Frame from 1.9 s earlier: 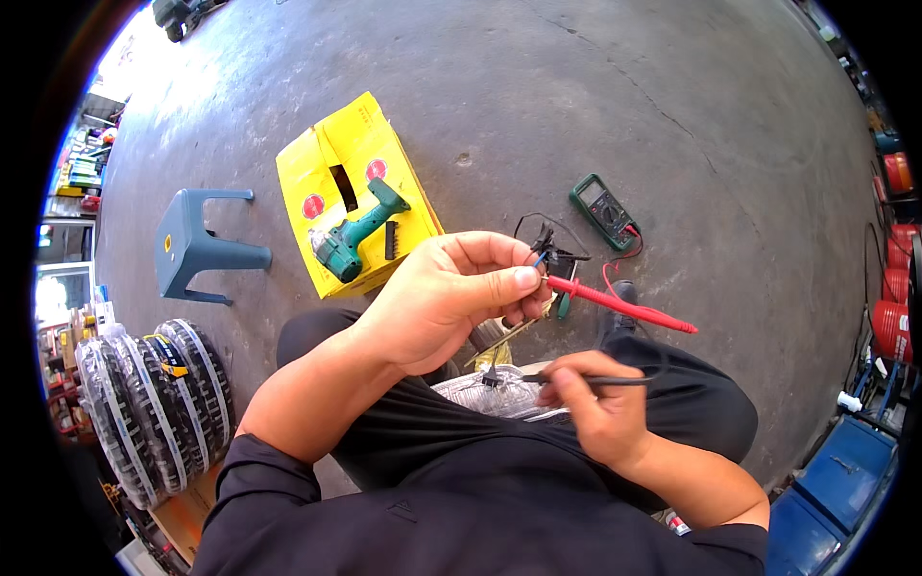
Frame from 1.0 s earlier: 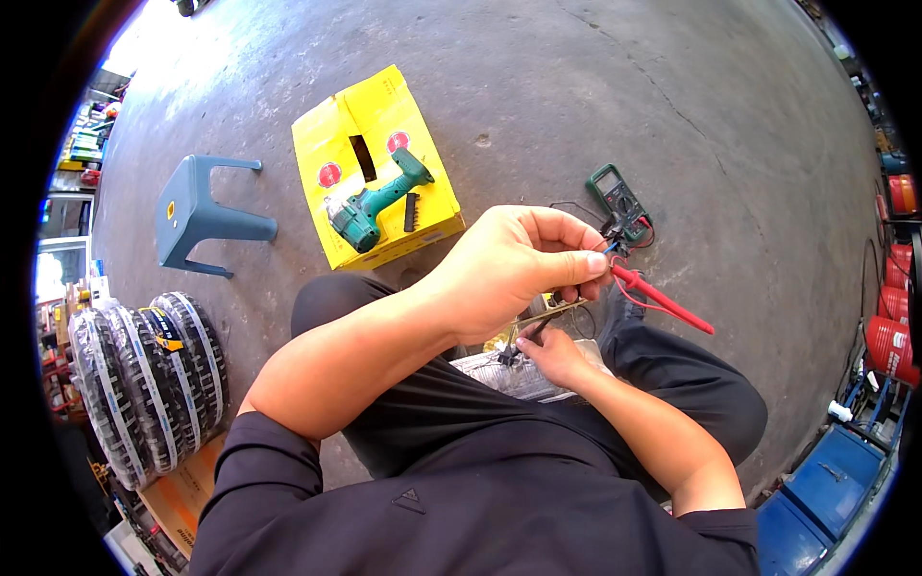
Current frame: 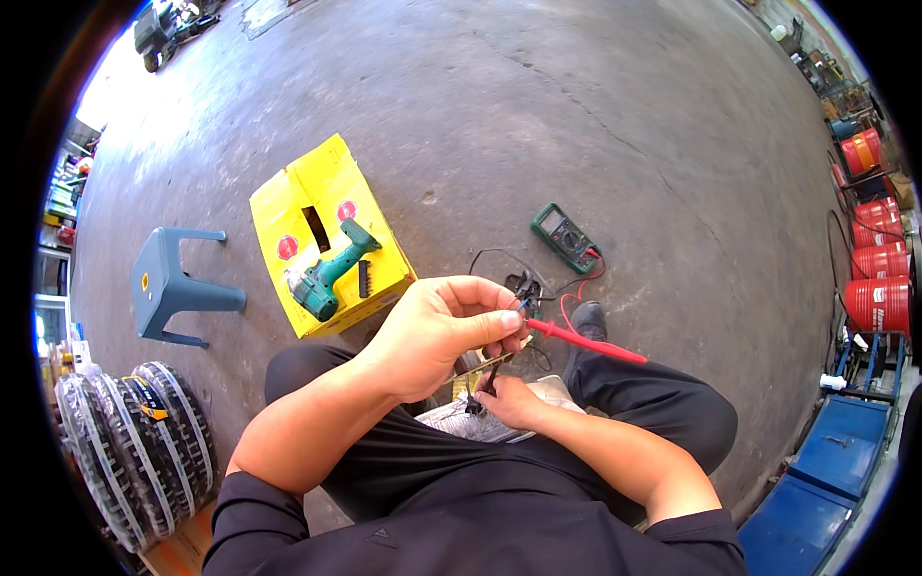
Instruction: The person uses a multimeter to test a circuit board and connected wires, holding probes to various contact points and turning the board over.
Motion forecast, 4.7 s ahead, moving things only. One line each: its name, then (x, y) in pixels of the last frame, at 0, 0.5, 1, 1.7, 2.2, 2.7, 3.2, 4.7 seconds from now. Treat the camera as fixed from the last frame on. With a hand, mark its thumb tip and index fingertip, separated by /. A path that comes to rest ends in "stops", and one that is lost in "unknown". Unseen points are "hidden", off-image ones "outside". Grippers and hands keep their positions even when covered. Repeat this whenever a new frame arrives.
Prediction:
black multimeter probe: (491, 379) (491, 379) (491, 378) (490, 378) (492, 378) (492, 377) (491, 377) (668, 394)
right hand: (477, 395)/(481, 392) (477, 396)/(480, 391) (476, 395)/(480, 393) (476, 395)/(480, 392) (476, 395)/(481, 393) (477, 395)/(480, 391) (476, 395)/(480, 391) (616, 374)/(637, 352)

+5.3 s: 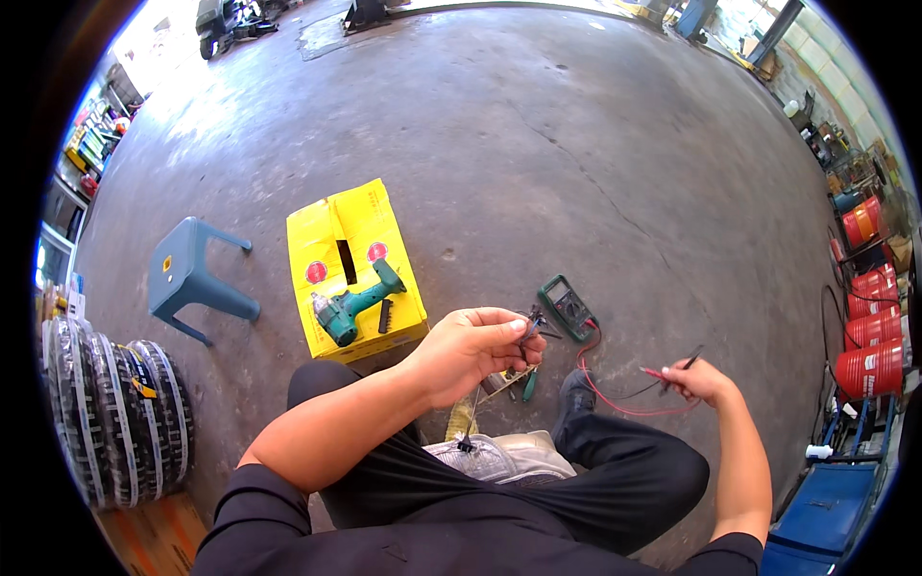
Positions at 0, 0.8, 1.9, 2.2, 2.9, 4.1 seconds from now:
circuit board with attached wires: (503, 382) (493, 383) (513, 343) (513, 355) (501, 369) (500, 383)
left hand: (519, 322)/(531, 330) (514, 329)/(527, 334) (529, 369)/(535, 324) (506, 375)/(528, 337) (488, 386)/(517, 363) (481, 391)/(510, 366)
right hand: (664, 372)/(666, 384) (547, 332)/(543, 330) (576, 291)/(557, 301) (590, 287)/(577, 300) (568, 301)/(555, 306) (549, 333)/(553, 318)

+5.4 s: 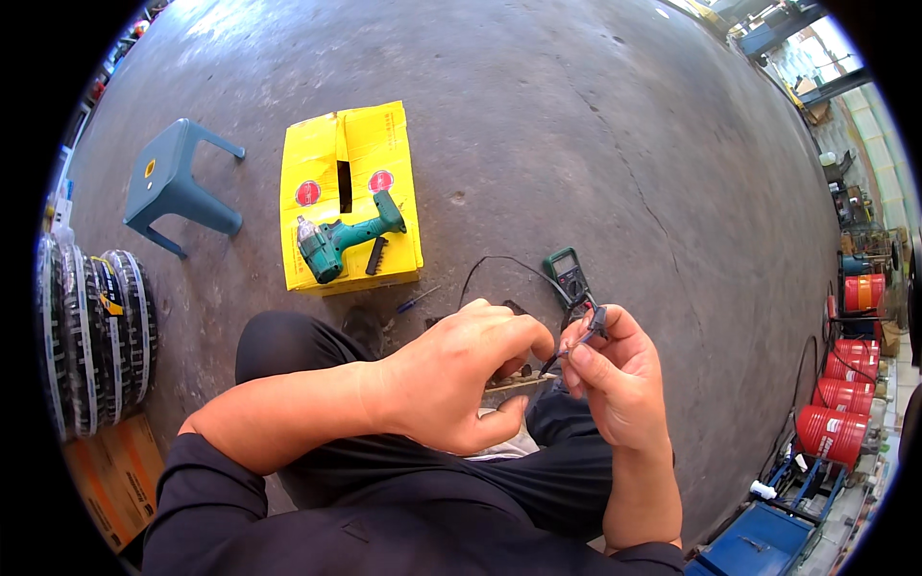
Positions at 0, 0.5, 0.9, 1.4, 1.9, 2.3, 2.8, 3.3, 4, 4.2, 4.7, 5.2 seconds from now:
circuit board with attached wires: (514, 380) (511, 348) (510, 367) (508, 372) (505, 398) (503, 390) (506, 384) (507, 371) (502, 368) (498, 382) (519, 422) (508, 410)
left hand: (511, 397)/(548, 358) (529, 362)/(534, 346) (533, 364)/(531, 355) (527, 367)/(527, 357) (543, 366)/(532, 371) (535, 358)/(528, 365) (534, 343)/(530, 349) (530, 326)/(535, 332) (521, 328)/(523, 326) (525, 328)/(530, 325) (526, 340)/(531, 323) (527, 354)/(531, 341)
right hand: (577, 349)/(583, 327) (559, 349)/(567, 329) (558, 345)/(563, 326) (571, 333)/(563, 327) (577, 332)/(574, 342) (601, 327)/(588, 345) (599, 315)/(573, 334) (552, 345)/(534, 332) (531, 356)/(529, 344) (533, 350)/(519, 347) (551, 348)/(525, 357) (544, 355)/(524, 359)

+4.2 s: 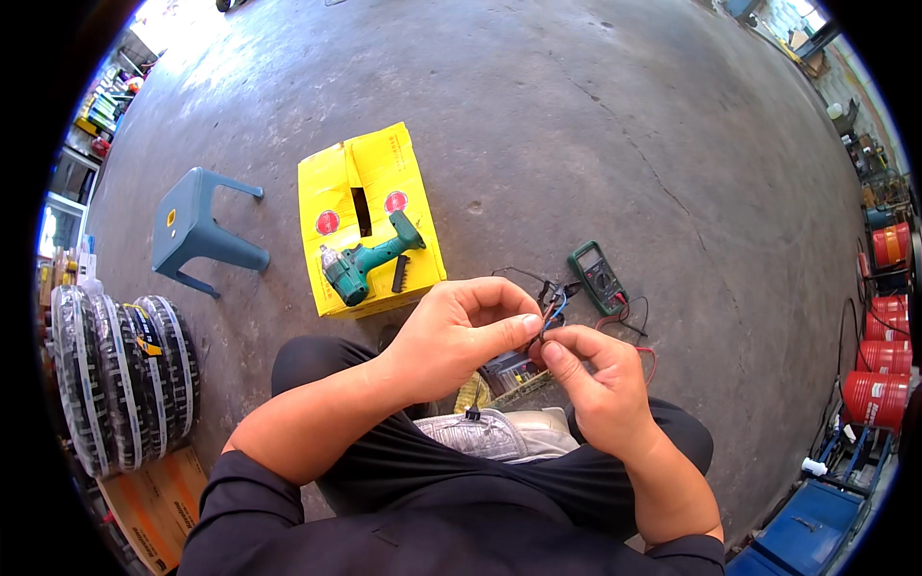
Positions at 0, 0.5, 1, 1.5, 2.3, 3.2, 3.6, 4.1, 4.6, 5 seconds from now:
circuit board with attached wires: (516, 380) (538, 418) (530, 407) (535, 369) (521, 356) (533, 381) (529, 379) (533, 367) (536, 380) (538, 360)
left hand: (535, 325)/(541, 322) (538, 336)/(541, 319) (542, 351)/(543, 337) (541, 339)/(538, 326) (535, 352)/(538, 337) (546, 369)/(558, 364) (542, 372)/(556, 367) (557, 367)/(562, 352) (549, 369)/(555, 361) (568, 365)/(570, 342)
right hand: (547, 346)/(534, 345) (564, 342)/(539, 353) (561, 350)/(543, 356) (553, 340)/(542, 336) (557, 347)/(562, 340) (571, 357)/(567, 375) (572, 352)/(565, 378) (584, 346)/(574, 366) (576, 351)/(571, 374) (609, 345)/(599, 364)

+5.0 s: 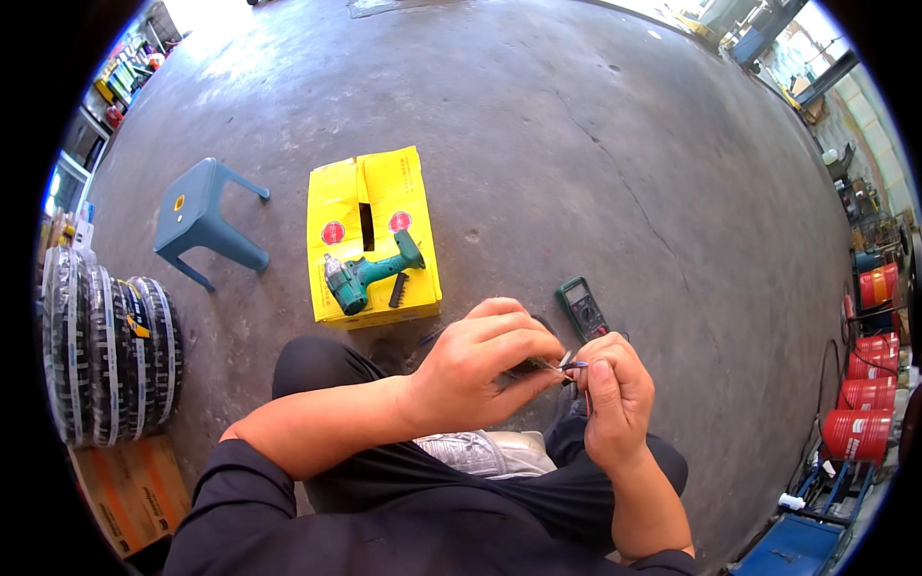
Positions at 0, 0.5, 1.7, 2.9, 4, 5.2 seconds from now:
circuit board with attached wires: (529, 370) (534, 391) (530, 331) (526, 340) (537, 337) (522, 338)
left hand: (555, 376)/(559, 354) (553, 382)/(554, 370) (550, 361)/(550, 350) (549, 386)/(555, 380) (542, 384)/(554, 379) (538, 385)/(522, 401)
right hand: (591, 360)/(582, 378) (572, 370)/(568, 382) (575, 345)/(569, 377) (572, 345)/(568, 374) (594, 336)/(598, 371) (568, 337)/(571, 369)

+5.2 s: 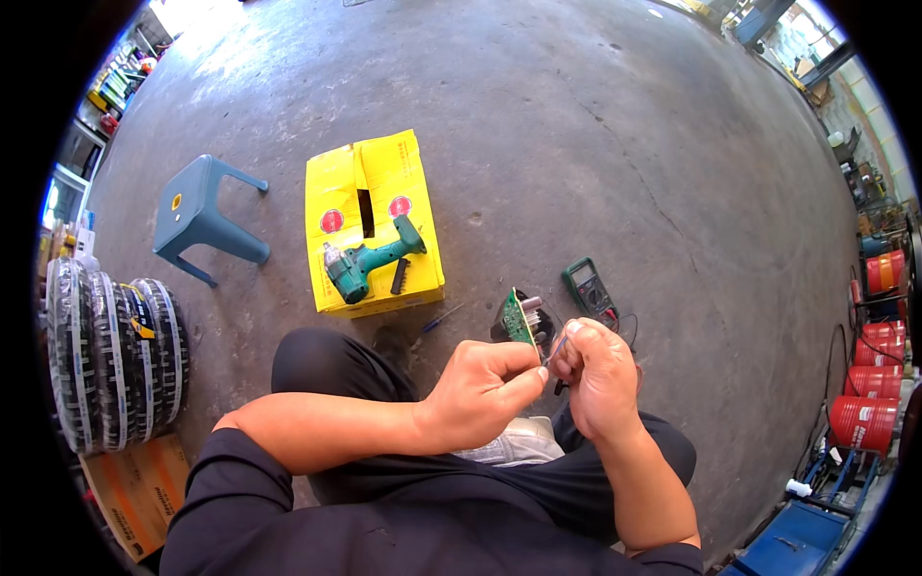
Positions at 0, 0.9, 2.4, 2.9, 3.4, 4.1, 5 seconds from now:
circuit board with attached wires: (524, 324) (625, 293) (520, 388) stops
left hand: (542, 374)/(525, 391) (470, 422)/(457, 413) (546, 363)/(592, 359) (547, 372)/(574, 363) (538, 372)/(568, 361) (540, 375)/(579, 365) (539, 382)/(577, 367)
right hand: (574, 323)/(576, 356) (682, 297)/(680, 337) (609, 321)/(620, 315) (571, 338)/(556, 339) (565, 348)/(565, 353) (617, 314)/(586, 325) (622, 329)/(625, 375)

